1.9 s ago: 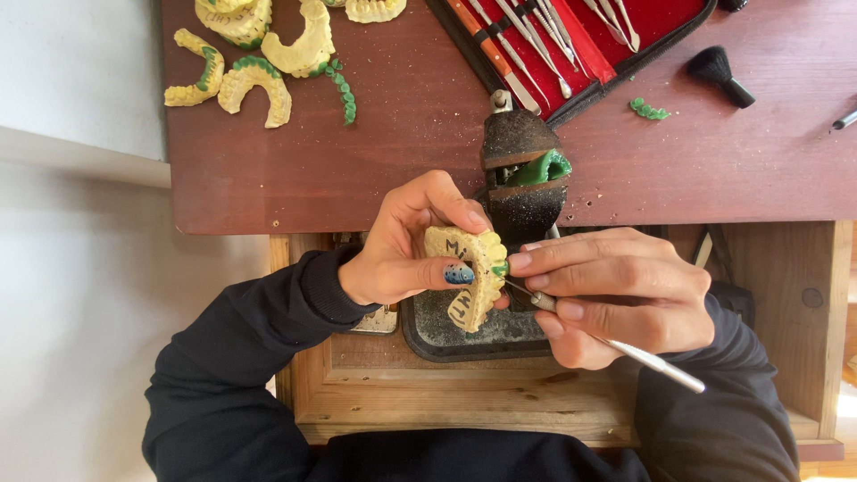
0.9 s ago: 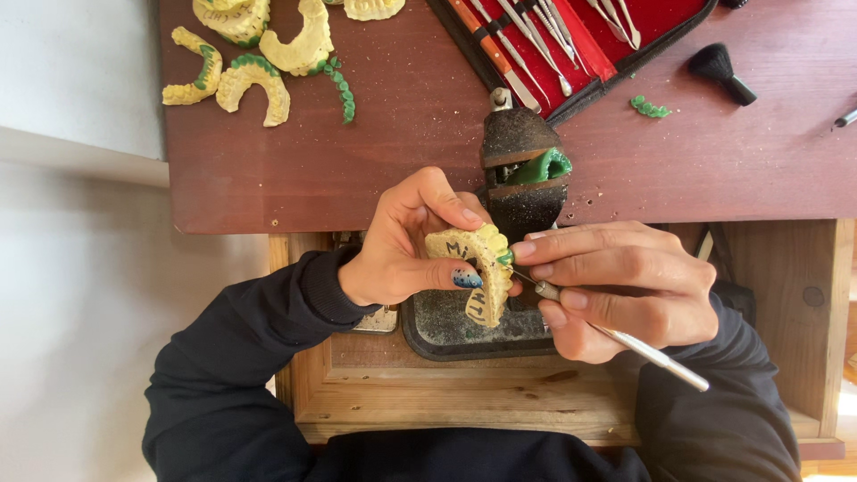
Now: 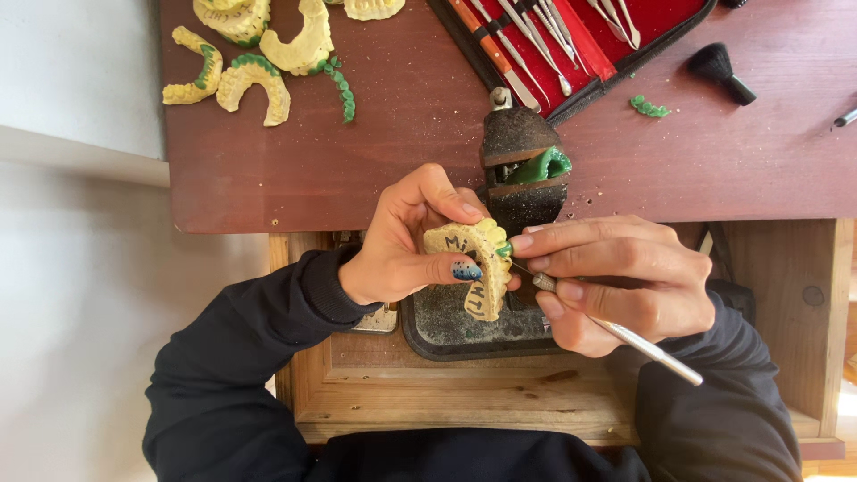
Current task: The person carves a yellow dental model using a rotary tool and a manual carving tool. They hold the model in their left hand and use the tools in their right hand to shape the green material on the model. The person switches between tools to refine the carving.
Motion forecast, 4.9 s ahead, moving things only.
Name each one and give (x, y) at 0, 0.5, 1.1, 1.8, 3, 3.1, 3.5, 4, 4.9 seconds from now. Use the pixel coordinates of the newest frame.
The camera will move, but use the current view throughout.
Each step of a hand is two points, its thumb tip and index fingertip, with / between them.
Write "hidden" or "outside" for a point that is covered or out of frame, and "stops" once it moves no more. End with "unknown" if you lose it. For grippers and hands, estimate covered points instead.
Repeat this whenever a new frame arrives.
yellow dental model with green wax: (479, 260) (479, 264) (477, 261) (476, 267) (463, 261) (463, 261) (461, 256) stops
silver carving knife: (608, 325) (613, 325) (605, 326) (604, 328) (633, 303) (632, 300) (634, 290) stops
left hand: (463, 271)/(463, 224) (463, 271)/(467, 226) (463, 267)/(467, 225) (459, 271)/(466, 227) (459, 241)/(486, 220) (458, 239)/(491, 221) (457, 228)/(493, 221) stops
right hand: (547, 293)/(569, 295) (555, 296)/(575, 296) (551, 296)/(570, 298) (548, 300)/(570, 303) (553, 289)/(573, 293) (552, 283)/(572, 290) (557, 274)/(580, 277) stops

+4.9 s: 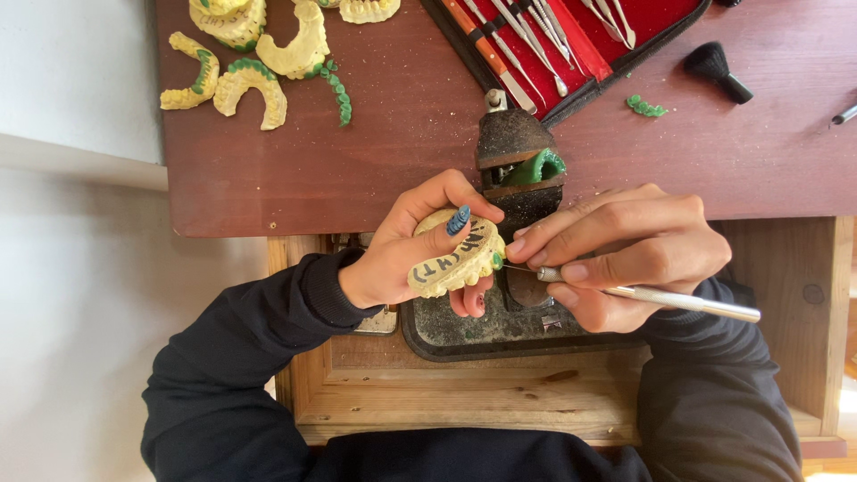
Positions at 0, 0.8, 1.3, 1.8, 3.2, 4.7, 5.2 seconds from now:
silver carving knife: (631, 291) (627, 290) (631, 295) (634, 294) (633, 298) (629, 309) (627, 308)
left hand: (456, 225)/(491, 221) (460, 220)/(489, 221) (461, 219)/(490, 221) (460, 221)/(491, 223) (459, 226)/(490, 225) (464, 244)/(492, 238) (463, 243)/(490, 237)
right hand: (557, 273)/(576, 279) (547, 270)/(574, 279) (546, 272)/(572, 283) (554, 275)/(574, 281) (553, 275)/(571, 288) (545, 297)/(564, 303) (545, 293)/(563, 301)

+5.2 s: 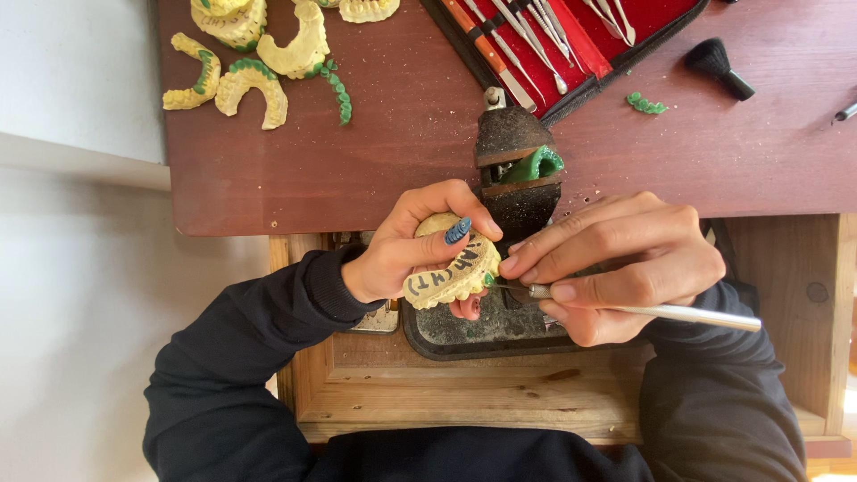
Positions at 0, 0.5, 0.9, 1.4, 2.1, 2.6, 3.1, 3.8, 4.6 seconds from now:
yellow dental model with green wax: (455, 265) (455, 264) (456, 262) (456, 262) (455, 263) (455, 264) (463, 270) (481, 273) (480, 270)
silver carving knife: (625, 305) (626, 305) (623, 305) (626, 308) (626, 300) (626, 303) (631, 309) (600, 347) (610, 342)
left hand: (462, 241)/(490, 235) (463, 239)/(492, 233) (463, 230)/(492, 232) (464, 232)/(491, 234) (460, 235)/(491, 233) (461, 239)/(489, 233) (459, 265)/(479, 230) (464, 297)/(450, 260) (464, 291)/(455, 263)
right hand: (543, 291)/(561, 299) (544, 294)/(562, 299) (546, 286)/(562, 297) (548, 286)/(563, 299) (544, 296)/(563, 297) (542, 297)/(562, 297) (564, 296)/(579, 296) (537, 324)/(562, 320) (541, 319)/(560, 315)

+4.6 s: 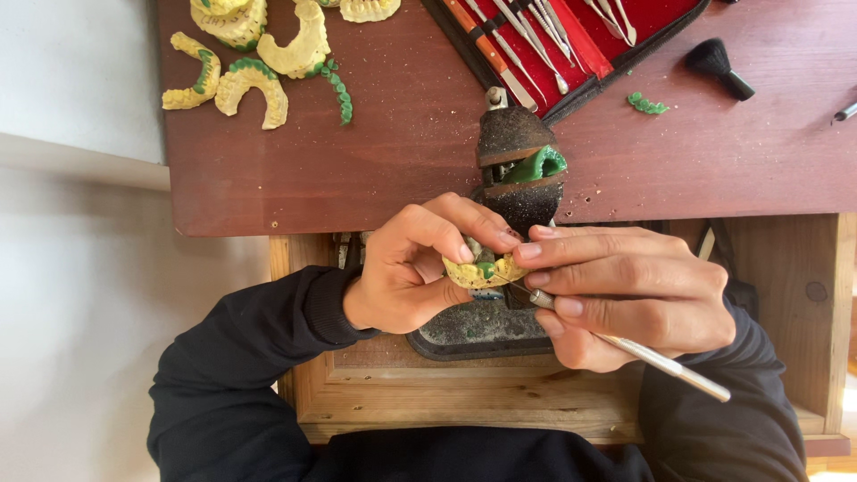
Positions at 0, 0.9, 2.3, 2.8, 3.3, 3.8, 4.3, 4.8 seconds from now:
silver carving knife: (615, 339) (611, 340) (596, 340) (594, 339) (615, 335) (611, 337) (607, 339) (600, 344)

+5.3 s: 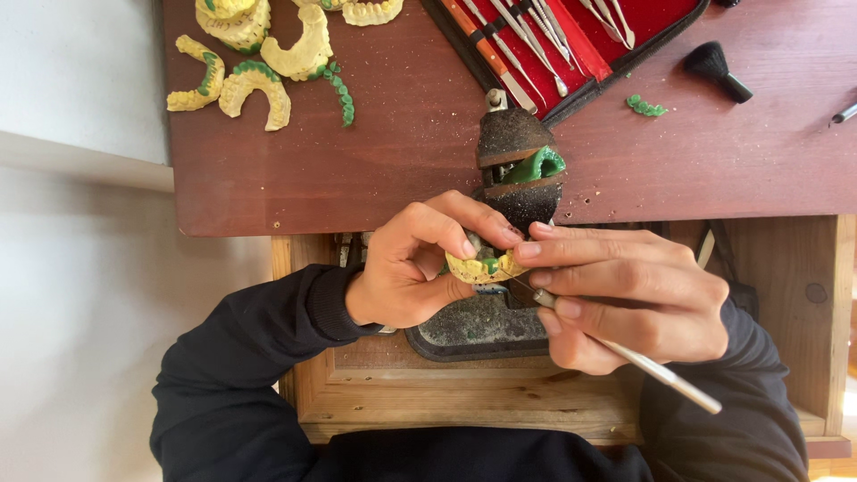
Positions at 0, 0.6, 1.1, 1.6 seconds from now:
silver carving knife: (612, 344) (615, 342) (654, 334) (631, 365)
left hand: (475, 284)/(463, 255) (472, 287)/(465, 252) (460, 287)/(475, 236) (481, 283)/(456, 263)
right hand: (551, 319)/(567, 314) (551, 316)/(568, 313) (564, 310)/(588, 312) (561, 335)/(582, 330)

